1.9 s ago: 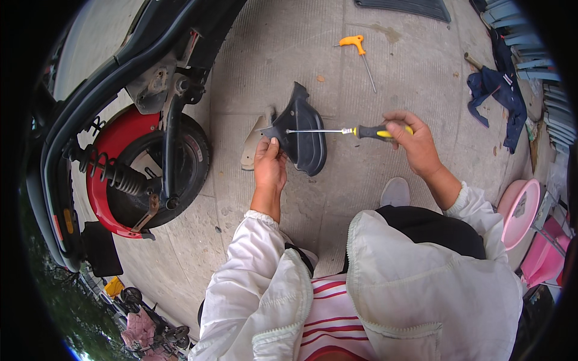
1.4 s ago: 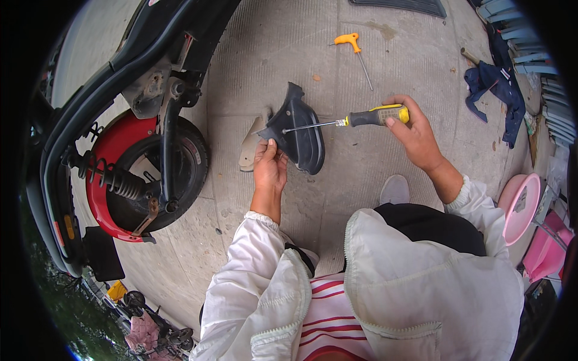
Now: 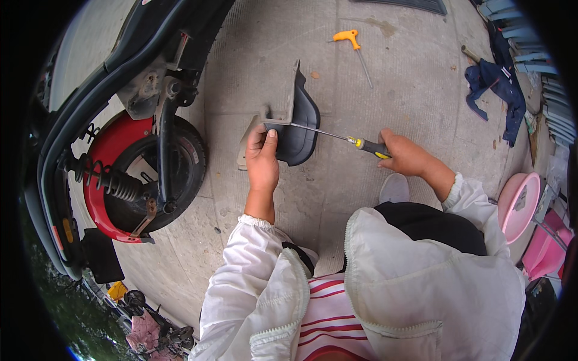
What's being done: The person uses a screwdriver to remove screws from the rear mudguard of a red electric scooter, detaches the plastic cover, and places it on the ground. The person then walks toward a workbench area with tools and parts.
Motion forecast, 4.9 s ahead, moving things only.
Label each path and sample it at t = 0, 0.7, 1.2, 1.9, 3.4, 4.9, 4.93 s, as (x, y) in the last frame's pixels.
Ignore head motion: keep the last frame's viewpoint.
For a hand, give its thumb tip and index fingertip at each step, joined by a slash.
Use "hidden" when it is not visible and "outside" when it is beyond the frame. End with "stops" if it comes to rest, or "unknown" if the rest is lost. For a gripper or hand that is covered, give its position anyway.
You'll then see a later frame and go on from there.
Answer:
yellow and gray screwdriver: (368, 145) (374, 137) (375, 133) (392, 120) (361, 120) (403, 110) (402, 111)
black plastic cover with metal bracket: (297, 122) (308, 89) (305, 92) (308, 125) (335, 123) (333, 138) (330, 138)
small metal screw: (283, 124) (284, 114) (279, 113) hidden hidden (319, 137) (315, 136)
left hand: (271, 133)/(270, 124) (279, 132)/(281, 123) (274, 130)/(277, 122) (284, 136)/(290, 133) (331, 131)/(335, 138) (321, 145)/(319, 139) (316, 143)/(315, 139)
right hand: (381, 164)/(384, 146) (379, 150)/(380, 135) (381, 146)/(386, 129) (406, 135)/(407, 118) (365, 140)/(372, 126) (412, 126)/(416, 121) (411, 127)/(416, 122)

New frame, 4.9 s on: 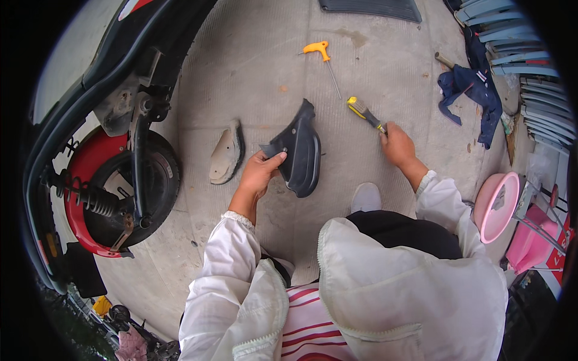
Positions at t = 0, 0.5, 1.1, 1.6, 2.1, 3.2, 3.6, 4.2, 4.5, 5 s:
yellow and gray screwdriver: (373, 120) (363, 119) (355, 115) (347, 124) (317, 156) (316, 153) (319, 154) (321, 153) stops
black plastic cover with metal bracket: (299, 150) (285, 157) (259, 151) (247, 150) (247, 149) (244, 149) (249, 150) (241, 153) stops
small metal screw: (284, 149) (272, 155) (250, 147) (236, 145) (235, 146) (231, 145) (236, 145) stops
left hand: (286, 156)/(285, 152) (271, 159)/(271, 152) (250, 152)/(245, 145) (235, 150)/(220, 141) (235, 149)/(220, 141) (233, 147)/(215, 140) (236, 148)/(218, 140) (238, 148)/(221, 138) stops
right hand: (382, 135)/(388, 130) (365, 124)/(367, 106) (372, 112)/(376, 98) (364, 131)/(358, 131) (334, 162)/(331, 154) (335, 160)/(333, 143) (340, 165)/(337, 151) (337, 166)/(337, 147) (336, 175)/(334, 160) (336, 170)/(340, 154)

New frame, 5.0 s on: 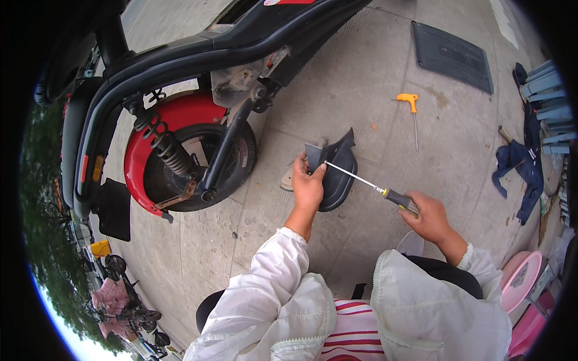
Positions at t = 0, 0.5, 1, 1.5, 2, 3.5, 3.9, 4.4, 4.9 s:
yellow and gray screwdriver: (393, 196) (394, 193) (396, 193) (394, 203) (422, 197) (382, 197) (381, 197) (383, 202) (388, 196)
black plastic cover with metal bracket: (336, 171) (335, 167) (337, 168) (340, 171) (359, 184) (363, 191) stops
dusty beige and black cover: (286, 180) (286, 180) (286, 180) (286, 180) (286, 180) (286, 180) (286, 180) (286, 180) (310, 165)
small metal screw: (325, 162) (325, 160) (327, 160) (330, 162) hidden (312, 163) (313, 163) (318, 158) (317, 146)
left hand: (324, 164)/(310, 151) (322, 163)/(306, 150) (324, 163)/(307, 148) (327, 164)/(312, 149) (345, 191)/(344, 179) (305, 160)/(311, 163) (306, 159)/(311, 162) (309, 158)/(316, 160) (309, 189)/(287, 169)
right hand: (402, 209)/(408, 197) (402, 206)/(409, 191) (404, 204)/(414, 194) (400, 220)/(405, 217) (429, 208)/(435, 201) (389, 212)/(389, 197) (387, 210)/(387, 199) (387, 210)/(386, 209) (394, 206)/(391, 204)

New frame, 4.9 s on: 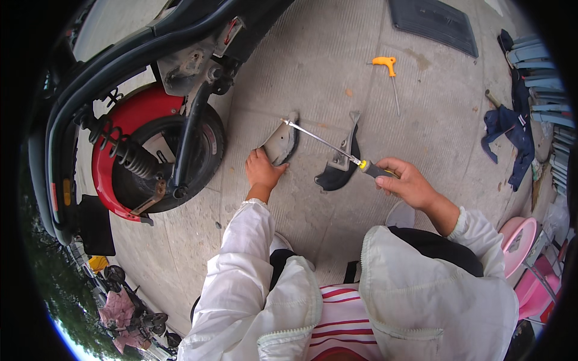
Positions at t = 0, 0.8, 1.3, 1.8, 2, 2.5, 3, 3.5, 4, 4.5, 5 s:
yellow and gray screwdriver: (371, 169) (347, 115) (302, 115) (288, 106) (288, 106) (279, 110) (283, 104) (285, 104) (289, 103) (279, 93) (243, 93)
dusty beige and black cover: (281, 143) (156, 136) (143, 117) (148, 112) (152, 111) (153, 116) (144, 116) (152, 113) (147, 113) (137, 113) (133, 119)
small metal screw: (285, 122) (200, 59) (195, 60) (192, 59) (193, 60) (190, 61) (196, 59) (197, 62) (197, 58) (183, 58) (156, 69)
left hand: (285, 167)/(260, 149) (229, 149)/(205, 131) (221, 124)/(210, 114) (223, 124)/(206, 110) (225, 124)/(208, 111) (232, 127)/(208, 110) (231, 125)/(208, 110) (231, 126)/(202, 111) (232, 122)/(200, 105) (222, 121)/(200, 104) (217, 121)/(197, 105)
right hand: (378, 180)/(375, 177) (360, 134)/(358, 126) (304, 130)/(317, 131) (289, 121)/(308, 125) (288, 121)/(308, 120) (282, 125)/(299, 128) (286, 121)/(301, 118) (289, 119)/(307, 113) (292, 116)/(306, 114) (306, 125)/(312, 86) (284, 133)/(277, 87)

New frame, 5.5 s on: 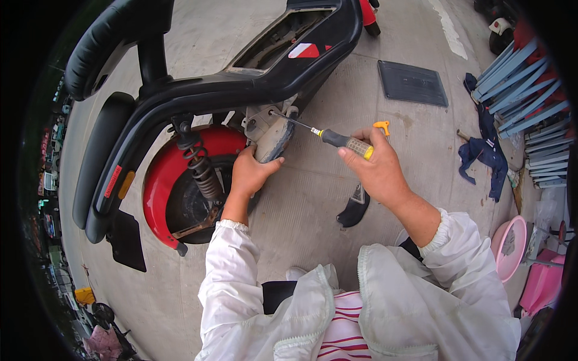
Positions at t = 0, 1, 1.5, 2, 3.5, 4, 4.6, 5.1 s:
yellow and gray screwdriver: (331, 137) (323, 147) (327, 144) (326, 148) (326, 148) (324, 148) (326, 145) (320, 149)
right hand: (344, 150)/(354, 139) (336, 169)/(351, 155) (348, 160)/(347, 165) (341, 160)/(352, 147) (335, 168)/(349, 148) (332, 164)/(344, 152) (347, 155)/(345, 164) (339, 155)/(337, 168)

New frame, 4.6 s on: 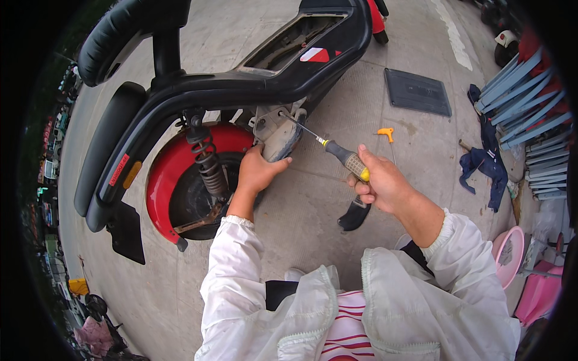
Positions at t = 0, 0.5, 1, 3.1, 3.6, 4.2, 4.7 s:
right hand: (353, 158)/(350, 167) (345, 158)/(342, 171) (348, 154)/(346, 156) (339, 161)/(340, 171) (342, 154)/(344, 170) (343, 153)/(343, 162) (335, 167)/(342, 164)

